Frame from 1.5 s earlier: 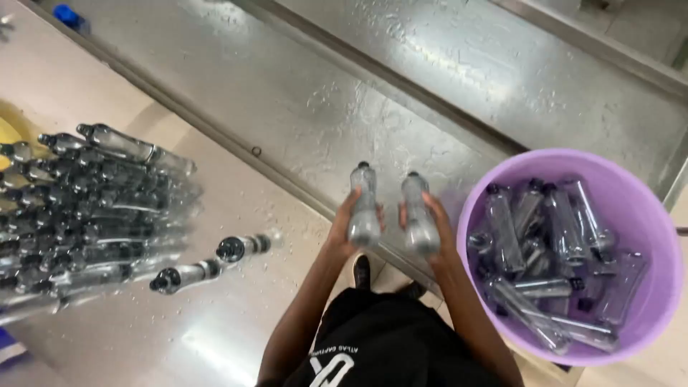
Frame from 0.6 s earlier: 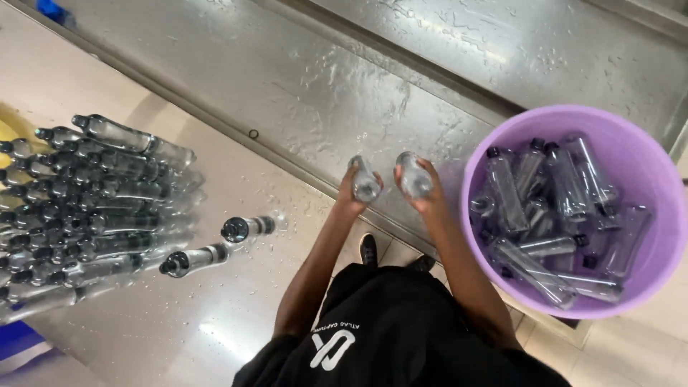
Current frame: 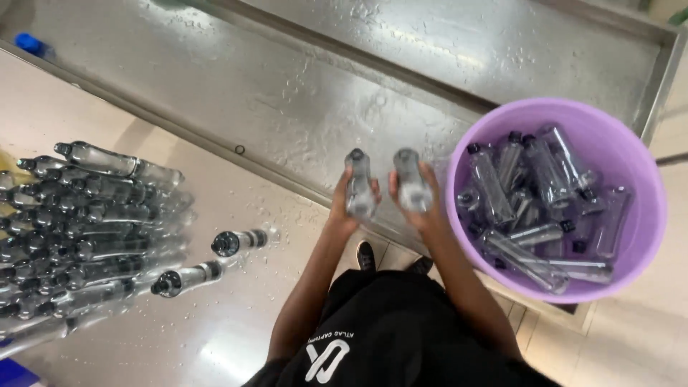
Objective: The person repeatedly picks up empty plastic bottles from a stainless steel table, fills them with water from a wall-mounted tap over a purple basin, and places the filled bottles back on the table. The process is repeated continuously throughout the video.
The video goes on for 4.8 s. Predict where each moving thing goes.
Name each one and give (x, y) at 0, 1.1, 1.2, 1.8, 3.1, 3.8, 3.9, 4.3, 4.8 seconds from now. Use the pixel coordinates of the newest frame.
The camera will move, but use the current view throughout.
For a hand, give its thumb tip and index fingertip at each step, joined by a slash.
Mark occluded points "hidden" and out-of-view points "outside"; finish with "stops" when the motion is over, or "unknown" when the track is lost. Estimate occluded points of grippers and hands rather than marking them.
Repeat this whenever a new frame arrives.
clear plastic bottle with black neck: (359, 185) (368, 166) (370, 167) (413, 174) (580, 135) (622, 111) (623, 108) (637, 103) (624, 98)
clear plastic bottle with black neck: (411, 181) (441, 157) (442, 157) (484, 169) (560, 220) stops
left hand: (348, 167)/(371, 176) (354, 153)/(386, 153) (355, 154)/(387, 153) (399, 158)/(433, 160) (576, 176)/(558, 132) (614, 146)/(611, 103) (616, 146)/(613, 102) (629, 144)/(623, 97) (619, 139)/(602, 85)
right hand: (425, 162)/(401, 169) (442, 151)/(422, 149) (445, 151)/(423, 150) (498, 154)/(460, 158) (623, 182)/(639, 163) outside outside outside outside

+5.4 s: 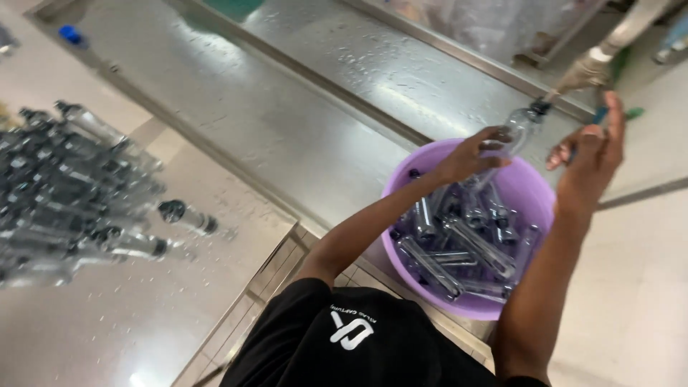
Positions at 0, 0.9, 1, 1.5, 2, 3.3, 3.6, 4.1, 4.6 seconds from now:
clear plastic bottle with black neck: (478, 247) (478, 247) (478, 247) (478, 247) (478, 247) (493, 247) (525, 235) (528, 223) (547, 183)
right hand: (590, 132)/(611, 94) (593, 125)/(613, 93) (591, 126)/(613, 94) (589, 129)/(612, 96) (584, 140)/(563, 162) (475, 246)/(491, 224) (507, 244)/(534, 233) (513, 232)/(540, 223) (534, 195)/(573, 179)

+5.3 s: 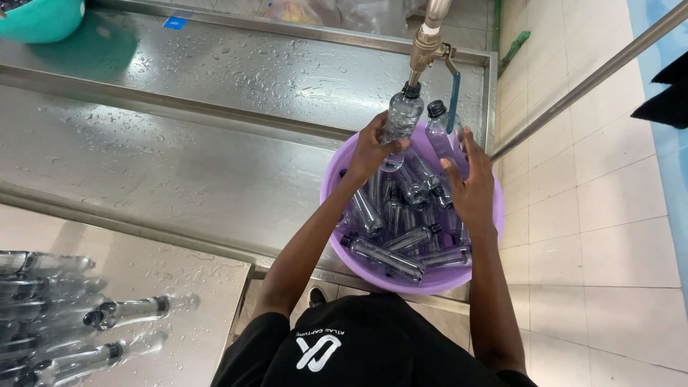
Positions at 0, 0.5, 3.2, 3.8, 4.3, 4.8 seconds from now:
clear plastic bottle with black neck: (401, 126) (397, 130) (98, 383) stops
clear plastic bottle with black neck: (446, 140) (445, 133) (399, 140) (410, 136) (415, 125) (408, 124)
clear plastic bottle with black neck: (127, 312) (127, 312) (103, 322) (96, 332) stops
left hand: (408, 146)/(397, 112) (405, 149)/(394, 115) (134, 305)/(108, 335) (231, 250)/(196, 259) (421, 162)/(402, 133) (412, 161)/(394, 125)
right hand: (444, 160)/(467, 128) (446, 152)/(463, 123) (409, 127)/(426, 121) (401, 142)/(436, 115) (405, 142)/(436, 112) (397, 186)/(417, 168)

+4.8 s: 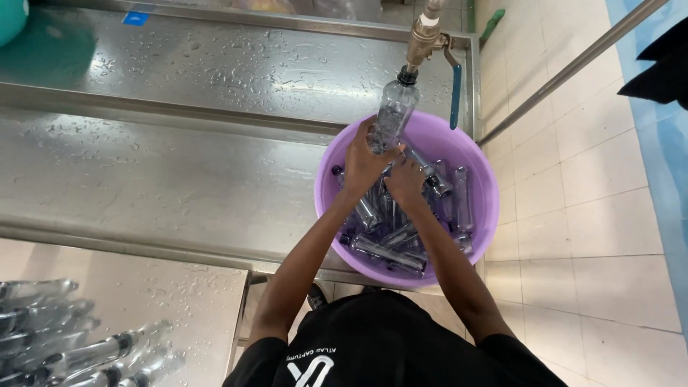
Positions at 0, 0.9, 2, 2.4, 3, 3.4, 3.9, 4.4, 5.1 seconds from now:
clear plastic bottle with black neck: (392, 112) (389, 111) (386, 112) (382, 118) (249, 189) (155, 308) (111, 352) (94, 364) hidden
clear plastic bottle with black neck: (403, 172) (441, 148) (441, 126) (434, 126) (398, 126) (400, 139) (394, 141) (401, 124) (403, 113)
left hand: (399, 149)/(378, 114) (404, 143)/(378, 116) (399, 145)/(375, 117) (390, 149)/(368, 121) (271, 197)/(243, 191) (182, 292)/(158, 306) (133, 332)/(106, 369) (139, 319)/(115, 372) (412, 153)/(382, 118)
right hand: (384, 175)/(402, 154) (435, 187)/(462, 153) (444, 160)/(464, 128) (434, 158)/(454, 127) (388, 161)/(419, 124) (394, 143)/(424, 119) (392, 140)/(405, 123) (388, 140)/(419, 113) (389, 151)/(421, 117)

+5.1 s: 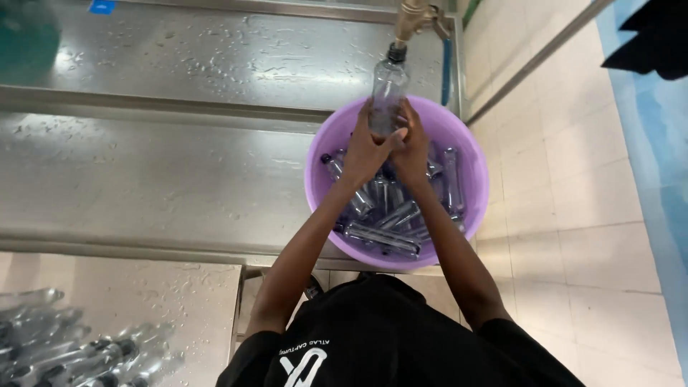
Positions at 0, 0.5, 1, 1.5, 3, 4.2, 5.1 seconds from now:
clear plastic bottle with black neck: (388, 91) (385, 89) (383, 84) (383, 86) (380, 86) (360, 109) (171, 323)
clear plastic bottle with black neck: hidden (409, 148) (433, 126) (456, 180) (436, 111) (412, 103) (383, 128)
left hand: (399, 133)/(367, 98) (409, 116)/(379, 93) (400, 116)/(372, 90) (400, 116)/(373, 91) (398, 115)/(370, 89) (372, 138)/(347, 111) (187, 311)/(166, 324)
right hand: (376, 132)/(406, 95) (398, 159)/(425, 141) (443, 147)/(465, 130) (486, 162)/(469, 155) (426, 123)/(458, 84) (405, 118)/(427, 82) (399, 105)/(403, 97)

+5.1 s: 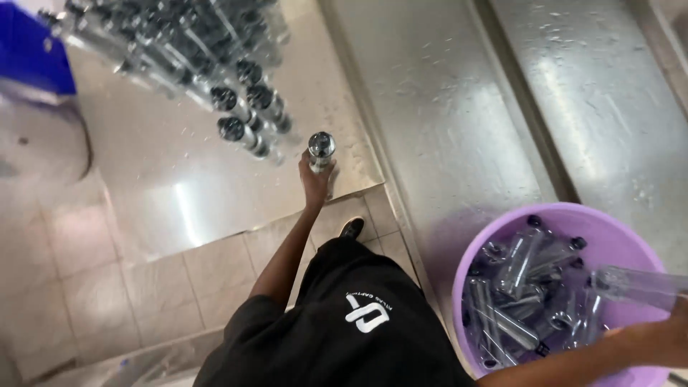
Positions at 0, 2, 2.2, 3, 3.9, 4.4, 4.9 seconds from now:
clear plastic bottle with black neck: (243, 137) (229, 73) (219, 62) (225, 59) hidden hidden hidden
clear plastic bottle with black neck: (269, 108) (251, 68) hidden hidden hidden hidden hidden
clear plastic bottle with black neck: (640, 287) hidden hidden (673, 271) outside outside outside
clear plastic bottle with black neck: (520, 258) (520, 258) (520, 258) (520, 258) (520, 258) (532, 259) (624, 380)
clear plastic bottle with black neck: (254, 77) (261, 45) hidden hidden hidden hidden hidden
left hand: (335, 159)/(317, 147) (277, 70)/(220, 89) (274, 66)/(212, 75) (288, 69)/(222, 78) (662, 331)/(686, 291) (667, 324)/outside (672, 320)/(687, 277)

